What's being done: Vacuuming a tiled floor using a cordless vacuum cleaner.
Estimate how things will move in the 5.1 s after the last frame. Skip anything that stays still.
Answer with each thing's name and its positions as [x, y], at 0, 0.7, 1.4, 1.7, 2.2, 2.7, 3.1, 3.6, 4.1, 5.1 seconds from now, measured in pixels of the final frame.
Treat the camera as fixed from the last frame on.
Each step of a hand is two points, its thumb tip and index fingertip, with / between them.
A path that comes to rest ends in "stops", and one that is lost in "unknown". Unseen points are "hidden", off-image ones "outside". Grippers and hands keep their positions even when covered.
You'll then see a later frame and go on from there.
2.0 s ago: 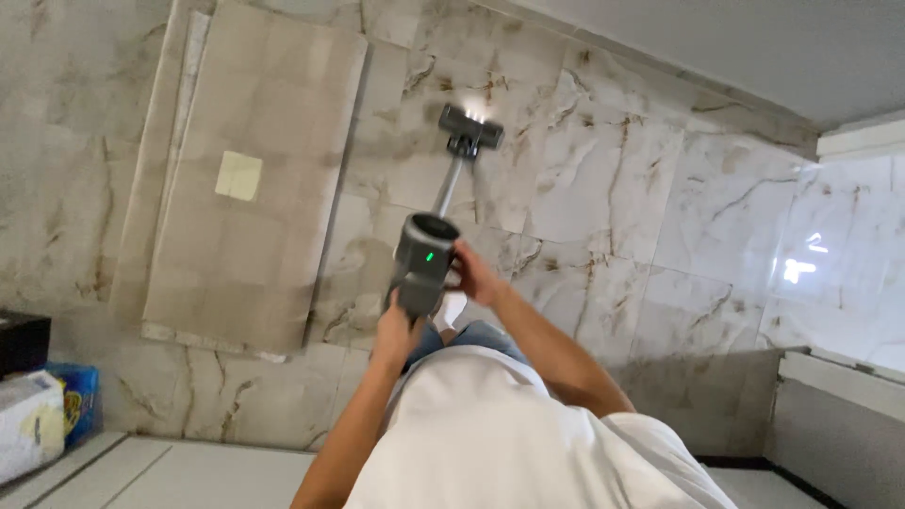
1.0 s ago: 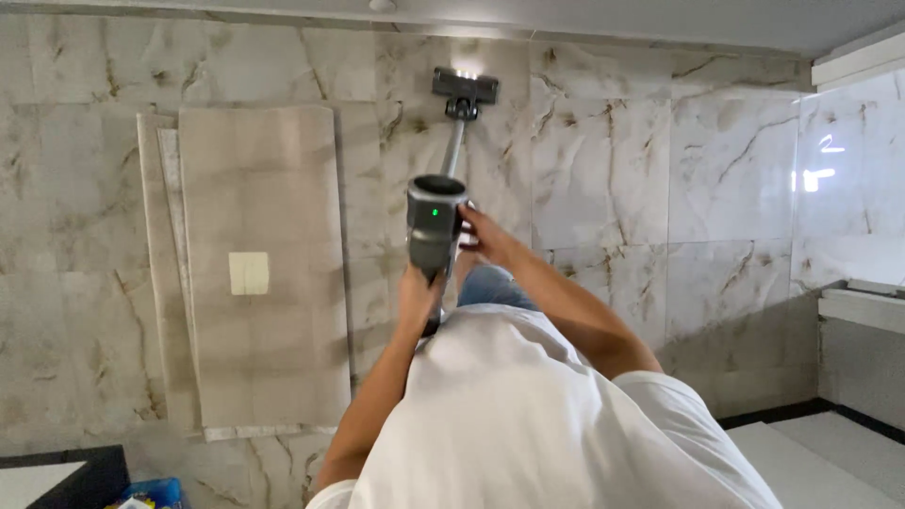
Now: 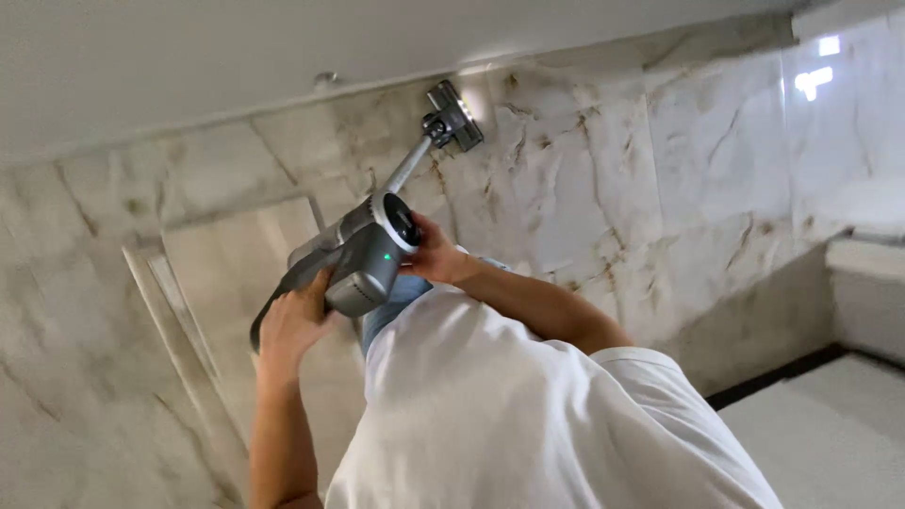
gray cordless stick vacuum: [375, 240] [403, 127] [582, 66] [518, 51] [386, 30] [544, 68] [642, 122] [530, 41] [549, 45] [625, 225]
left hand: [338, 309]/[331, 260] [336, 170]/[344, 121] [532, 95]/[544, 54] [451, 68]/[477, 28] [290, 22]/outside [479, 53]/[515, 31] [591, 122]/[616, 103] [458, 14]/[494, 2] [485, 4]/outside [564, 215]/[591, 211]
right hand: [411, 211]/[388, 223] [447, 124]/[418, 128] [616, 82]/[583, 74] [537, 80]/[515, 80] [420, 59]/[401, 53] [556, 110]/[538, 98] [649, 158]/[631, 147] [548, 79]/[532, 65] [556, 94]/[557, 76] [580, 228]/[581, 217]

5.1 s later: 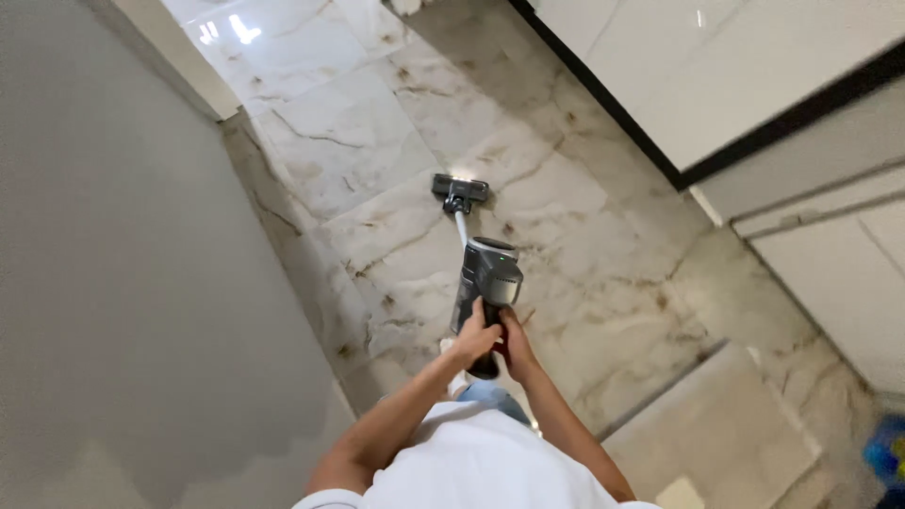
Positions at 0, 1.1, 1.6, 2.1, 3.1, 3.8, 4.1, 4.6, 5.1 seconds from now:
gray cordless stick vacuum: [488, 266] [521, 285] [570, 335] [564, 325] [643, 260] [693, 217] [728, 224] [697, 105] [789, 143]
left hand: [497, 327]/[481, 294] [483, 341]/[482, 329] [544, 341]/[529, 333] [551, 307]/[531, 300] [627, 248]/[611, 239] [671, 214]/[670, 236] [713, 218]/[706, 235] [681, 104]/[669, 116] [764, 131]/[750, 155]
right hand: [505, 310]/[491, 306] [509, 324]/[520, 335] [583, 394]/[585, 396] [571, 383]/[598, 364] [639, 300]/[644, 326] [732, 257]/[738, 231] [755, 275]/[760, 265] [718, 141]/[721, 142] [815, 172]/[824, 182]

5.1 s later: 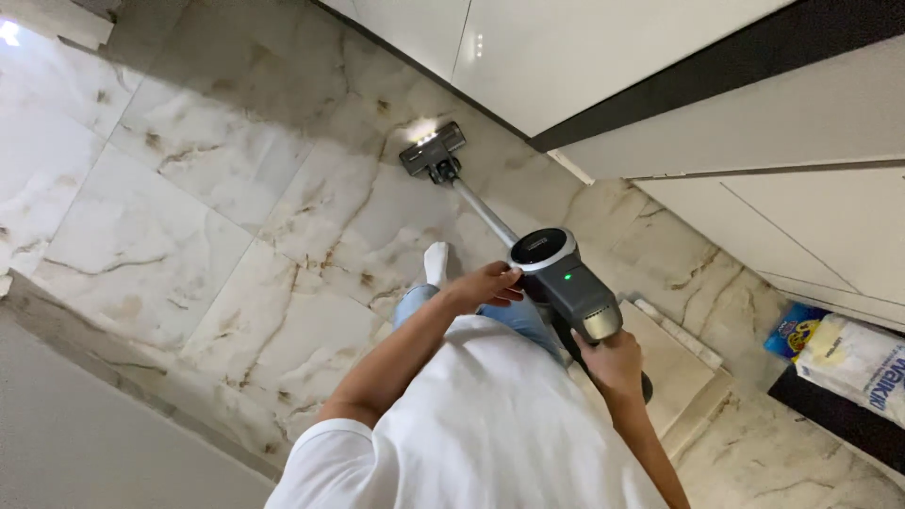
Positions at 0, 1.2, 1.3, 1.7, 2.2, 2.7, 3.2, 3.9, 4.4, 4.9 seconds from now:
gray cordless stick vacuum: [553, 269] [622, 179] [588, 167] [477, 114] [383, 41] outside outside outside [212, 17] [367, 80]
left hand: [517, 269]/[521, 277] [607, 193]/[596, 191] [580, 199]/[571, 195] [534, 160]/[513, 143] [447, 100]/[423, 70] [298, 7]/outside outside outside [181, 28]/[184, 41] [339, 97]/[334, 103]
right hand: [572, 332]/[589, 332] [672, 224]/[684, 218] [631, 211]/[643, 212] [513, 157]/[517, 135] [420, 86]/[429, 59] [298, 18]/outside outside outside [265, 52]/[263, 37] [422, 93]/[414, 76]

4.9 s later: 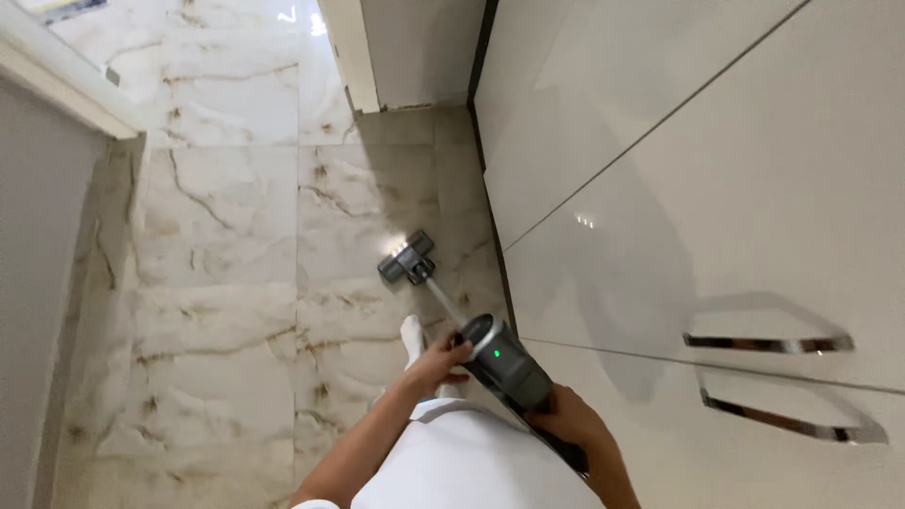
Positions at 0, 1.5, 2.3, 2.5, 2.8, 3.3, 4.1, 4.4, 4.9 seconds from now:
gray cordless stick vacuum: [493, 352] [343, 328] [451, 284] [428, 255] [389, 190] [387, 189] [386, 79] [349, 83] [330, 117]
left hand: [468, 342]/[459, 330] [320, 331]/[323, 328] [436, 292]/[415, 277] [416, 254]/[394, 244] [377, 197]/[370, 190] [366, 196]/[382, 217] [375, 100]/[387, 118] [338, 93]/[348, 122] [327, 139]/[336, 157]
right hand: [520, 407]/[523, 384] [371, 374]/[373, 350] [459, 330]/[467, 333] [428, 295]/[436, 295] [391, 230]/[397, 229] [415, 212]/[418, 195] [414, 76]/[404, 74] [398, 66]/[386, 67] [373, 93]/[355, 95]

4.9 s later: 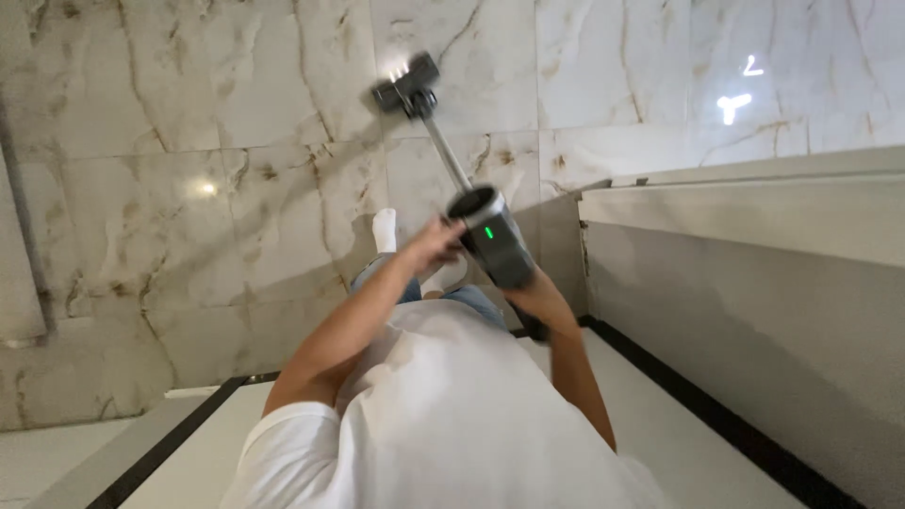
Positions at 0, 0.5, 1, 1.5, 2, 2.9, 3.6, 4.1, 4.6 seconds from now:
gray cordless stick vacuum: [485, 226] [441, 150] [400, 94] [403, 13] outside outside outside outside outside
left hand: [462, 221]/[455, 222] [423, 142]/[415, 143] [375, 85]/[377, 88] [382, 0]/outside outside outside outside outside outside
right hand: [501, 287]/[504, 260] [456, 210]/[469, 201] [421, 154]/[437, 147] [386, 68]/[402, 76] outside outside outside outside outside

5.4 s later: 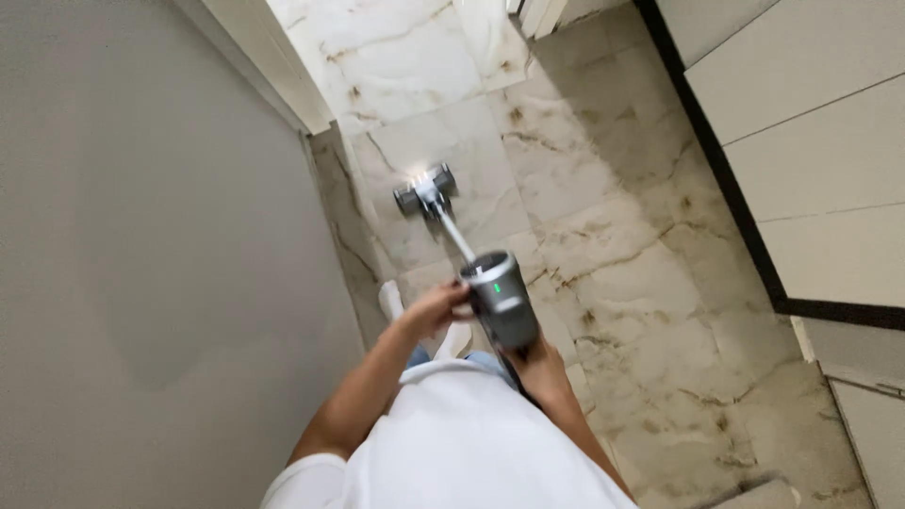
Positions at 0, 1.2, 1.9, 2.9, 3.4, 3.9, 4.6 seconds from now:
gray cordless stick vacuum: [493, 287] [534, 235] [587, 148] [586, 41] outside outside outside
left hand: [468, 283]/[476, 281] [518, 224]/[511, 229] [573, 143]/[567, 149] [563, 25]/[565, 61] outside outside outside
right hand: [500, 345]/[522, 323] [521, 273]/[527, 303] [578, 189]/[583, 212] [588, 71]/[598, 87] [561, 4]/[570, 19] outside outside

